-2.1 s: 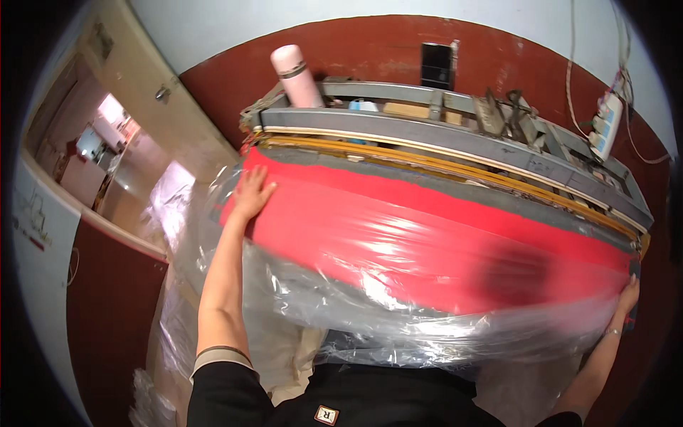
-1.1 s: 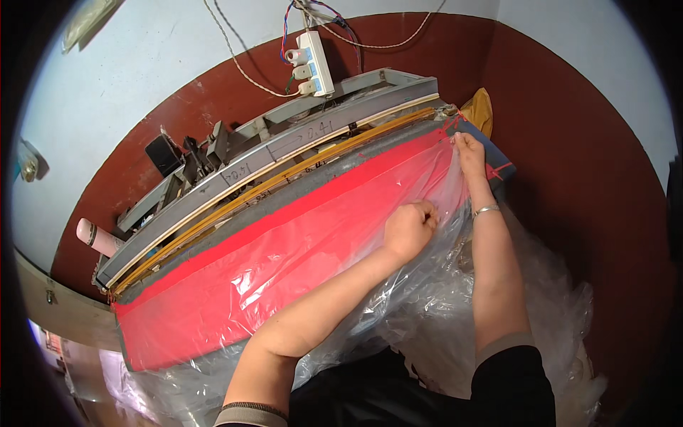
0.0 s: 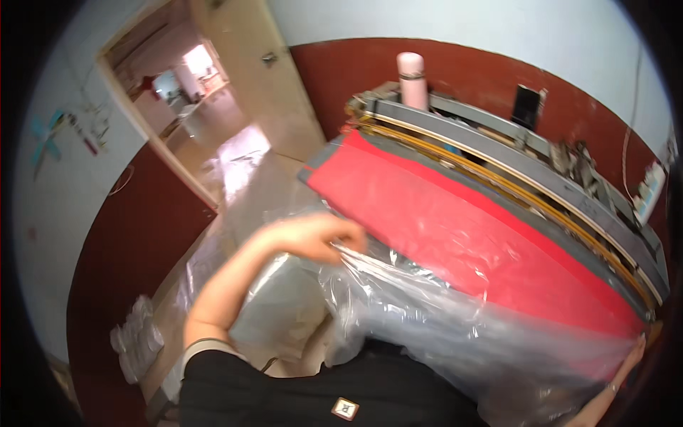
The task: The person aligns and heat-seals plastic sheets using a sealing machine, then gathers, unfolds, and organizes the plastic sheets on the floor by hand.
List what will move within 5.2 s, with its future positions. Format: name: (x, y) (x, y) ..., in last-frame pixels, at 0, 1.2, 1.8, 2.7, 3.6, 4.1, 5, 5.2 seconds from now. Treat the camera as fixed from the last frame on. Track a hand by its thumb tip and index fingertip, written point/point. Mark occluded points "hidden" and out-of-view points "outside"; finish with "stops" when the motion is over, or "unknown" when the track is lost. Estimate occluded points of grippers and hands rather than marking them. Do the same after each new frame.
clear plastic sheet: (448, 310) (436, 296) (451, 300) (479, 296) (453, 266) (476, 301) (480, 292) (487, 293)
left hand: (333, 259)/(358, 247) (312, 203)/(326, 187) (412, 201)/(412, 191) (394, 136)/(393, 141) (352, 135)/(349, 132) (395, 246)/(395, 213) (420, 168)/(419, 164) (408, 145)/(406, 146)

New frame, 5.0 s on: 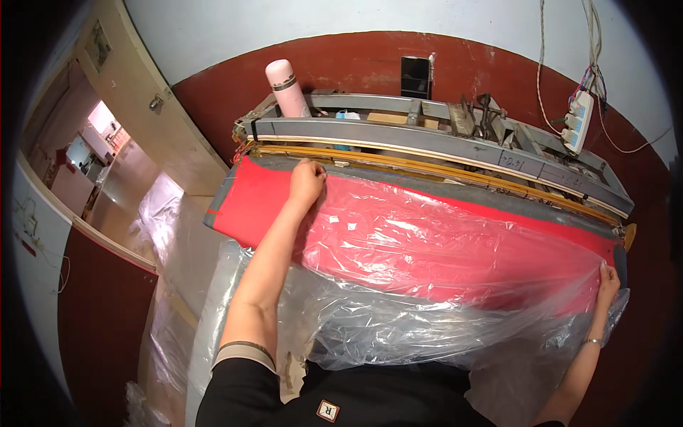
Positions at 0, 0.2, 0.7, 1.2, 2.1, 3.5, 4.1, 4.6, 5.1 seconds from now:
clear plastic sheet: (427, 272) (438, 268) (438, 257) (433, 263) (385, 311) (353, 243) (444, 326) stops
clear plastic sheet: (197, 262) (197, 262) (197, 262) (197, 262) (197, 262) (197, 262) (196, 295) (112, 332) (188, 302)
left hand: (321, 175)/(319, 171) (301, 156)/(300, 158) (285, 150)/(283, 153) (287, 198)/(281, 196) (364, 248)/(367, 239) (215, 172)/(214, 168) (190, 308)/(190, 307) (198, 297)/(195, 293) (186, 274)/(187, 265)
right hand: (603, 263)/(601, 267) (601, 234)/(598, 239) (590, 212)/(591, 217) (597, 249)/(597, 254) (429, 186)/(425, 182) (620, 251)/(626, 249) (597, 183)/(601, 172) (267, 301)/(244, 257) (454, 87)/(440, 98)

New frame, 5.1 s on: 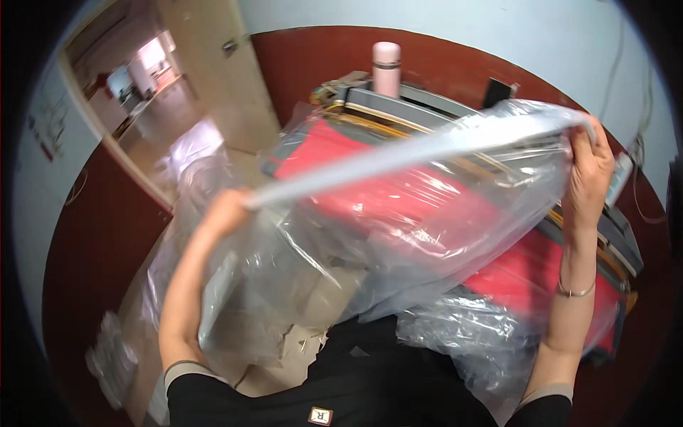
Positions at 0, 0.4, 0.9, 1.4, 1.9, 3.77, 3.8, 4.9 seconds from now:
clear plastic sheet: (464, 315) (464, 315) (464, 315) (464, 315) (536, 335) (444, 280) (443, 278) (470, 291)
clear plastic sheet: (363, 208) (418, 231) (487, 279) (519, 297) (545, 297) (420, 272) (417, 271) (449, 289)
left hand: (246, 210)/(250, 202) (269, 304)/(281, 290) (528, 248)/(551, 211) (575, 267)/(570, 264) (559, 237)/(557, 236) (348, 160)/(347, 142) (361, 168)/(361, 148) (440, 176)/(437, 173)
right hand: (570, 125)/(559, 128) (551, 291)/(550, 286) (499, 389)/(501, 379) (570, 295)/(583, 284) (594, 272)/(592, 276) (618, 318)/(618, 322) (618, 318)/(618, 321) (624, 365)/(623, 364)

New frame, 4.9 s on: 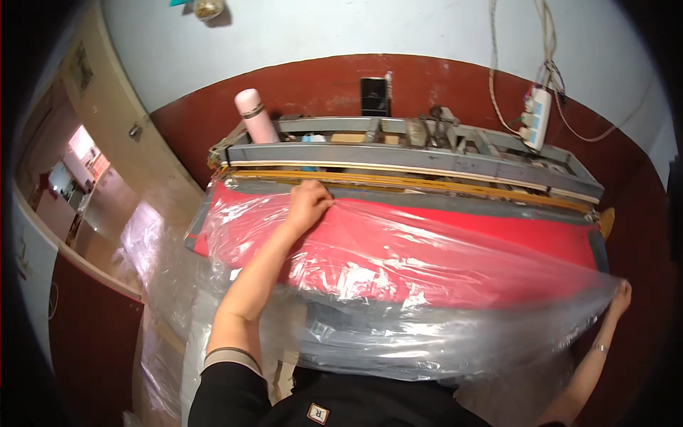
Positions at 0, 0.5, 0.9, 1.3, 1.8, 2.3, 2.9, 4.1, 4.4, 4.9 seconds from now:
clear plastic sheet: (406, 294) (406, 286) (403, 283) (395, 281) (362, 286) (390, 294) (387, 296) (388, 300) (396, 300) (397, 286)
clear plastic sheet: (384, 299) (401, 280) (402, 268) (384, 279) (342, 292) (371, 300) (369, 301) (371, 301) (378, 304) (391, 282)
left hand: (329, 199)/(325, 197) (257, 176)/(258, 182) (259, 176)/(256, 178) (260, 178)/(259, 176) (236, 234)/(230, 226) (276, 235)/(260, 203) (258, 217)/(248, 207) (270, 198)/(262, 189) (278, 200)/(271, 197) (237, 179)/(237, 182)
right hand: (623, 281)/(622, 280) (566, 206)/(564, 209) (573, 208)/(575, 211) (573, 194)/(578, 193) (501, 241)/(507, 240) (575, 267)/(581, 273) (575, 268)/(581, 275) (585, 292)/(588, 291) (593, 275)/(596, 279) (571, 210)/(573, 212)

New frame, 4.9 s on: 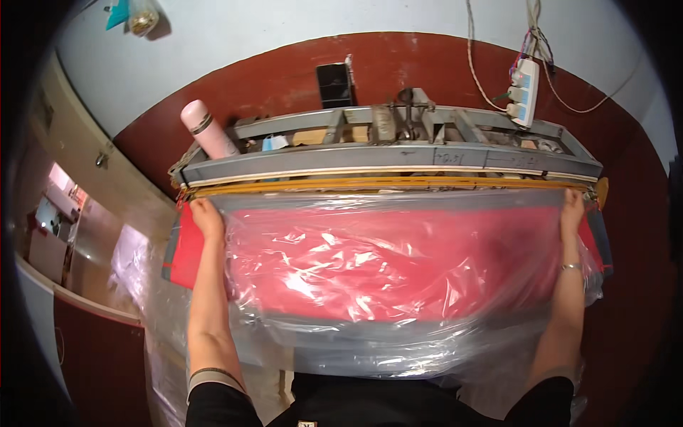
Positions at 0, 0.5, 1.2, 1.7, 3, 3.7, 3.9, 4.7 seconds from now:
clear plastic sheet: (390, 288) (389, 279) (392, 288) (426, 311) (385, 345) (362, 361) (355, 357) (303, 313)
clear plastic sheet: (379, 294) (379, 284) (381, 298) (388, 311) (360, 345) (329, 360) (323, 358) (283, 314)
left hand: (206, 196)/(208, 199) (209, 190)/(209, 195) (204, 202)/(202, 202) (359, 371)/(359, 359) (358, 290)/(357, 274) (134, 279)/(135, 278) (132, 261)/(136, 249) (162, 257)/(153, 245)
right hand: (574, 191)/(576, 193) (566, 185)/(569, 191) (602, 222)/(607, 218) (606, 269)/(605, 263) (388, 226)/(380, 218) (629, 296)/(627, 298) (629, 284)/(629, 287) (613, 246)/(612, 247)

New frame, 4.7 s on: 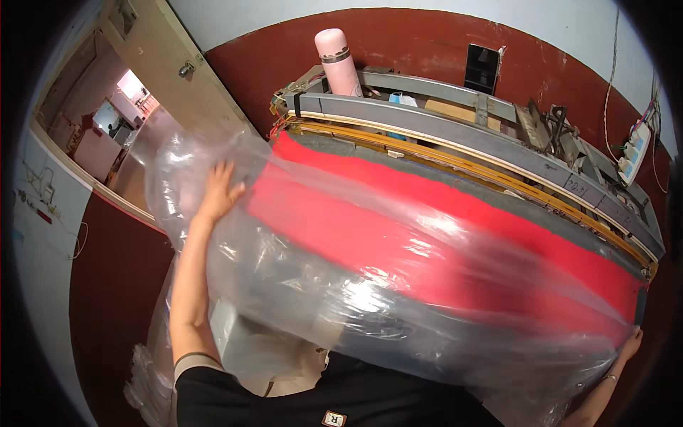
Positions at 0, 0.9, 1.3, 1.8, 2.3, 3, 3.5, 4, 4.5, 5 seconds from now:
clear plastic sheet: (384, 283) (523, 342) (519, 341) (476, 338) (441, 295) (444, 305) (483, 299) (487, 286) (484, 290) (435, 298)
clear plastic sheet: (363, 278) (517, 338) (508, 340) (461, 338) (421, 290) (428, 302) (473, 299) (481, 288) (478, 292) (424, 296)
left hand: (243, 178)/(237, 162) (496, 217)/(496, 217) (540, 400)/(551, 385) (264, 279)/(275, 265) (302, 208)/(319, 193) (363, 181)/(364, 169) (308, 135)/(312, 138) (320, 125)/(317, 130) (316, 129)/(317, 130) (292, 199)/(295, 199)
right hand: (639, 332)/(638, 334) (641, 310)/(635, 316) stops

